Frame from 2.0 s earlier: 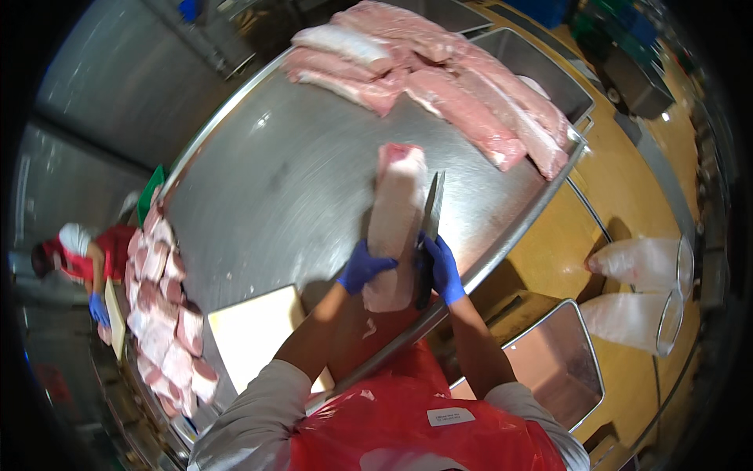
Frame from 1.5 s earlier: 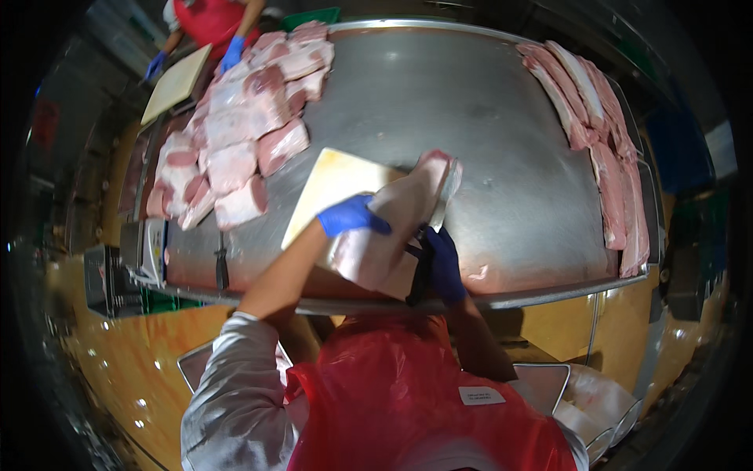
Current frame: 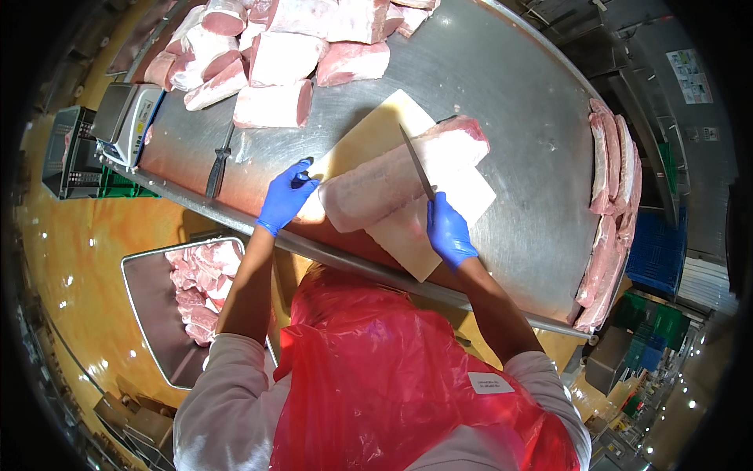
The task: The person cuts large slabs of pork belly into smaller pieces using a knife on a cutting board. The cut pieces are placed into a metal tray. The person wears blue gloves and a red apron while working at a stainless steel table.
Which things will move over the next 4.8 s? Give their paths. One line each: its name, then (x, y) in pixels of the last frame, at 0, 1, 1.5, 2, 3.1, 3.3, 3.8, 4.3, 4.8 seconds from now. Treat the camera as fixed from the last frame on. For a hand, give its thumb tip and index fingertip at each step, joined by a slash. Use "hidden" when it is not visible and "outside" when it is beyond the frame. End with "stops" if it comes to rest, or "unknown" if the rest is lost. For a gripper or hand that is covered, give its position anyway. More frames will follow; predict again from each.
black-handled knife: (424, 179) (416, 179) (458, 280) (450, 247) (468, 262) (471, 265) (528, 317) (537, 324) (547, 330)
pork slab with smooth white fat: (406, 174) (417, 162) (441, 152) (441, 152) (283, 11) outside hidden hidden hidden
cut pork chunk: hidden hidden (296, 183) (261, 18) stops
left hand: (316, 182)/(310, 162) (380, 195)/(383, 148) (273, 162)/(292, 155) (386, 78)/(357, 47) outside outside (513, 188)/(524, 173) (572, 291)/(587, 287) (573, 299)/(575, 292)
right hand: (431, 205)/(436, 201) (427, 195)/(427, 190) (451, 299)/(456, 298) (437, 272)/(439, 278) (454, 276)/(452, 281) (457, 281)/(455, 285) (519, 314)/(515, 315) (535, 316)/(532, 314) (546, 325)/(546, 323)

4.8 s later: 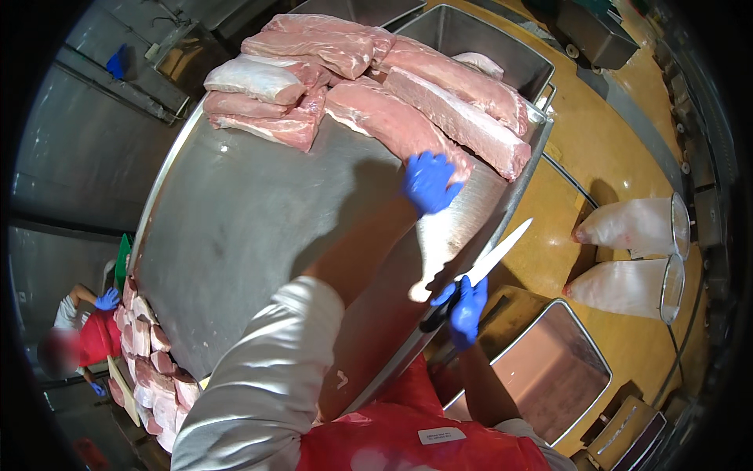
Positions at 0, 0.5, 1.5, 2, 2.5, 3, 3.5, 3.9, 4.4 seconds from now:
black-handled knife: (479, 272) (450, 139) (406, 238) (246, 381) (282, 405) (267, 401) (250, 396) (326, 408) (309, 404)
long pink pork slab: (394, 127) (389, 124) (366, 257) (261, 404) (253, 403) (247, 408) (241, 400) (233, 396) (233, 396)
cut pork chunk: hidden hidden hidden hidden hidden hidden hidden (309, 368) (178, 372)
left hand: (453, 190)/(445, 179) (369, 186)/(361, 180) (356, 308)/(354, 283) (255, 434)/(261, 415) outside/(252, 468) (268, 427)/(229, 417) (262, 414)/(230, 406) (251, 446)/(252, 429) (158, 449)/(162, 437)
right hand: (467, 276)/(464, 272) (449, 150)/(454, 147) (401, 238)/(393, 236) (242, 383)/(242, 378) (299, 418)/(302, 414) (283, 412)/(284, 406) (265, 404)/(267, 397) (343, 420)/(345, 414) (321, 415)/(326, 409)

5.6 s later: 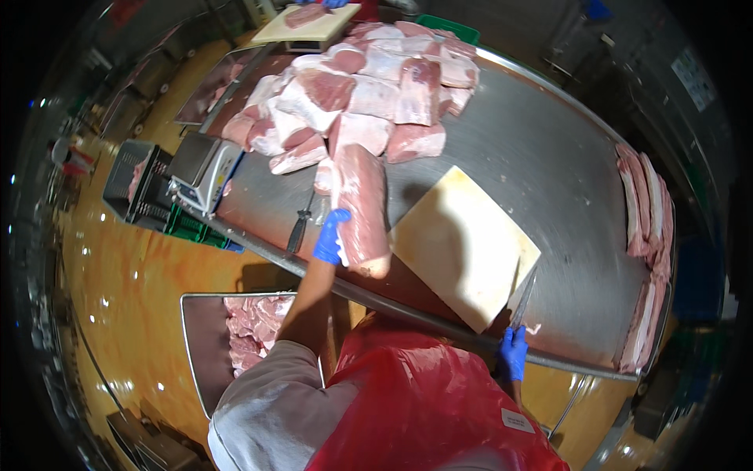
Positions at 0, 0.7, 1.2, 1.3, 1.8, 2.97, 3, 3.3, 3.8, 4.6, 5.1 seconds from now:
black-handled knife: (520, 313) (530, 328) (595, 370) (614, 360) (636, 338) (539, 286) (534, 281) (501, 302) (471, 260) (457, 240) (496, 327)
long pink pork slab: (361, 210) (284, 173) stops
narrow pork slab with white fat: (638, 326) (638, 326) (638, 326) (638, 326) (637, 318) (519, 262) (509, 258) (453, 244) (455, 246) (462, 239) (490, 232)
left hand: (344, 214)/(358, 203) (433, 191)/(419, 157) (548, 249)/(560, 242) (561, 261)/(570, 254) (590, 298)/(594, 286) (509, 284)/(515, 240) (501, 278)/(508, 230) (378, 272)/(372, 241) (337, 271)/(334, 253) (436, 268)/(431, 221) (366, 237)/(372, 224)
right hand: (508, 329)/(508, 334) (519, 340)/(517, 344) (589, 368)/(583, 369) (609, 361)/(605, 362) (635, 334)/(628, 335) (546, 283)/(540, 280) (540, 277)/(532, 274) (491, 316)/(492, 316) (473, 287)/(476, 283) (468, 266)/(467, 260) (492, 345)/(496, 344)

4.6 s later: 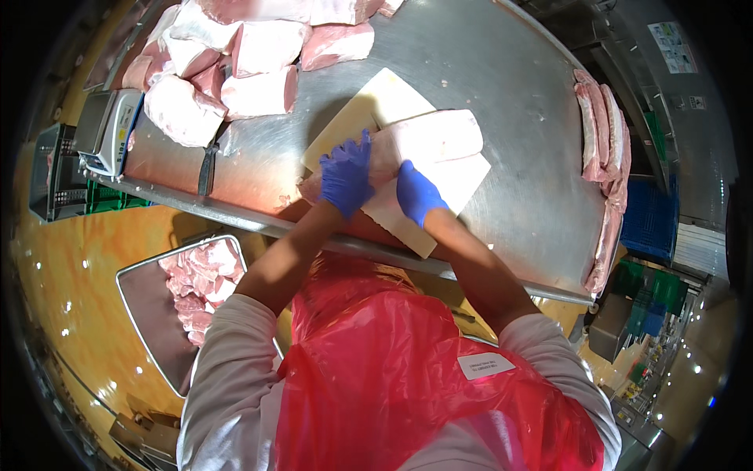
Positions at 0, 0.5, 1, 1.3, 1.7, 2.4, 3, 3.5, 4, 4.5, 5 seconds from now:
black-handled knife: (394, 153) (444, 250) (459, 218) (477, 231) (485, 260) (498, 264) (555, 286) (605, 261) (603, 259) (586, 251) (573, 250)
narrow pork slab with white fat: (400, 151) (434, 143) (434, 143) (431, 138) (390, 110) outside stops
cut pork chunk: hidden (303, 165) (189, 69) stops
long pink pork slab: (607, 241) (607, 241) (607, 241) (607, 241) (607, 241) (607, 241) (607, 241) (605, 242) (600, 240) (590, 229) (590, 216)
left hand: (371, 186)/(362, 132) (284, 158)/(291, 142) (377, 86)/(344, 52) (444, 146)/(458, 111) (397, 103)/(392, 90) (434, 110)/(434, 93) (564, 192)/(569, 185) (563, 218)/(567, 215) (563, 223)/(566, 217) (577, 234)/(585, 216) (574, 230)/(594, 209)
right hand: (408, 182)/(406, 175) (442, 270)/(447, 268) (449, 242)/(453, 245) (464, 251)/(465, 256) (470, 276)/(471, 280) (486, 274)/(485, 273) (552, 284)/(548, 282) (609, 259)/(604, 260) (606, 254)/(600, 257) (595, 252)/(589, 248) (581, 252)/(577, 242)

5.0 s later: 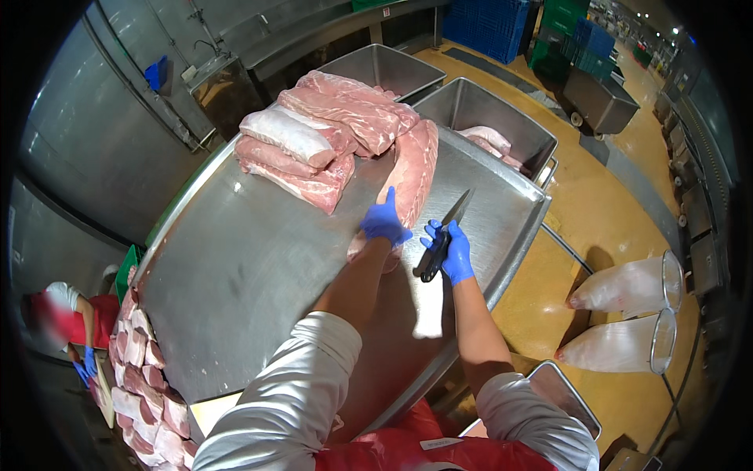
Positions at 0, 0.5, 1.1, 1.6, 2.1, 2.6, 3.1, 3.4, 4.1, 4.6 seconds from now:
black-handled knife: (446, 233) (415, 305) (229, 406) (254, 422) (259, 424) (311, 421) (247, 440) (272, 431) (269, 420) (312, 408)
long pink pork slab: (404, 191) (382, 325) (241, 422) (238, 419) (241, 404) (230, 380) stops
marbled pork end chunk: hidden hidden hidden hidden hidden (257, 460) (270, 466) outside outside outside
left hand: (409, 235)/(388, 190) (359, 380)/(354, 348) outside/(238, 463) outside (273, 447)/(234, 442) (254, 465)/(246, 453) outside/(265, 463) outside (177, 432)/(168, 443) (235, 390)/(206, 376)
right hand: (452, 220)/(437, 220) (413, 295)/(406, 302) (232, 415)/(238, 415) (267, 430)/(265, 423) (270, 429)/(272, 425) (327, 427)/(324, 420) (264, 440)/(252, 438) (288, 437)/(288, 432) (286, 432)/(293, 432) (320, 421)/(327, 421)

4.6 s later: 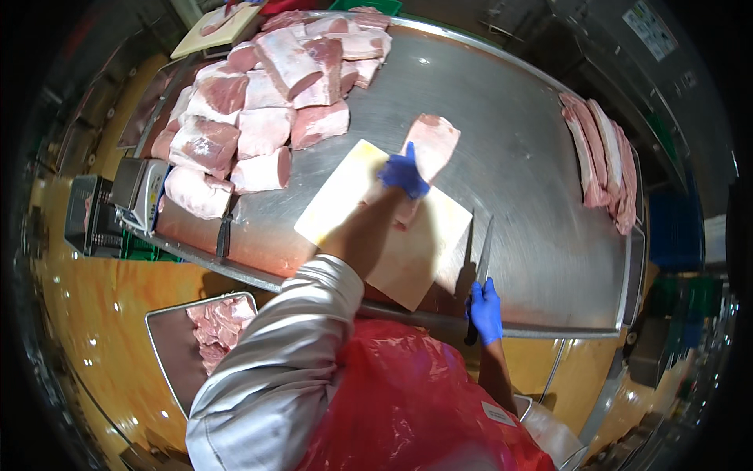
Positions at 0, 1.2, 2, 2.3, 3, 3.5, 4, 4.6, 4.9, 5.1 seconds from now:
black-handled knife: (482, 271) (383, 198) (448, 274) (465, 252) (493, 320) (498, 301) (546, 312) (565, 323) (565, 320) (566, 316)
long pink pork slab: (414, 168) (383, 201) (399, 176) (399, 176) (371, 149) (269, 86) hidden hidden hidden hidden
cut pork chunk: hidden hidden (284, 221) (216, 100) (205, 113) (205, 113) hidden hidden hidden hidden
pork slab with white fat cap: (608, 147) (608, 147) (608, 147) (608, 147) (608, 147) (608, 147) (608, 147) (605, 145) (600, 143) (596, 137)
left hand: (424, 185)/(407, 145) (374, 236)/(351, 199) (259, 208)/(273, 201) (235, 94)/(217, 100) (378, 138)/(380, 137) (287, 86)/(250, 73) (429, 133)/(420, 106) (608, 173)/(608, 141) (603, 169)/(605, 136) (592, 161)/(590, 128)
right hand: (474, 284)/(474, 289) (401, 219)/(405, 216) (450, 297)/(455, 297) (460, 279)/(465, 283) (477, 336)/(476, 341) (486, 318)/(486, 321) (537, 314)/(532, 318) (554, 327)/(549, 328) stops

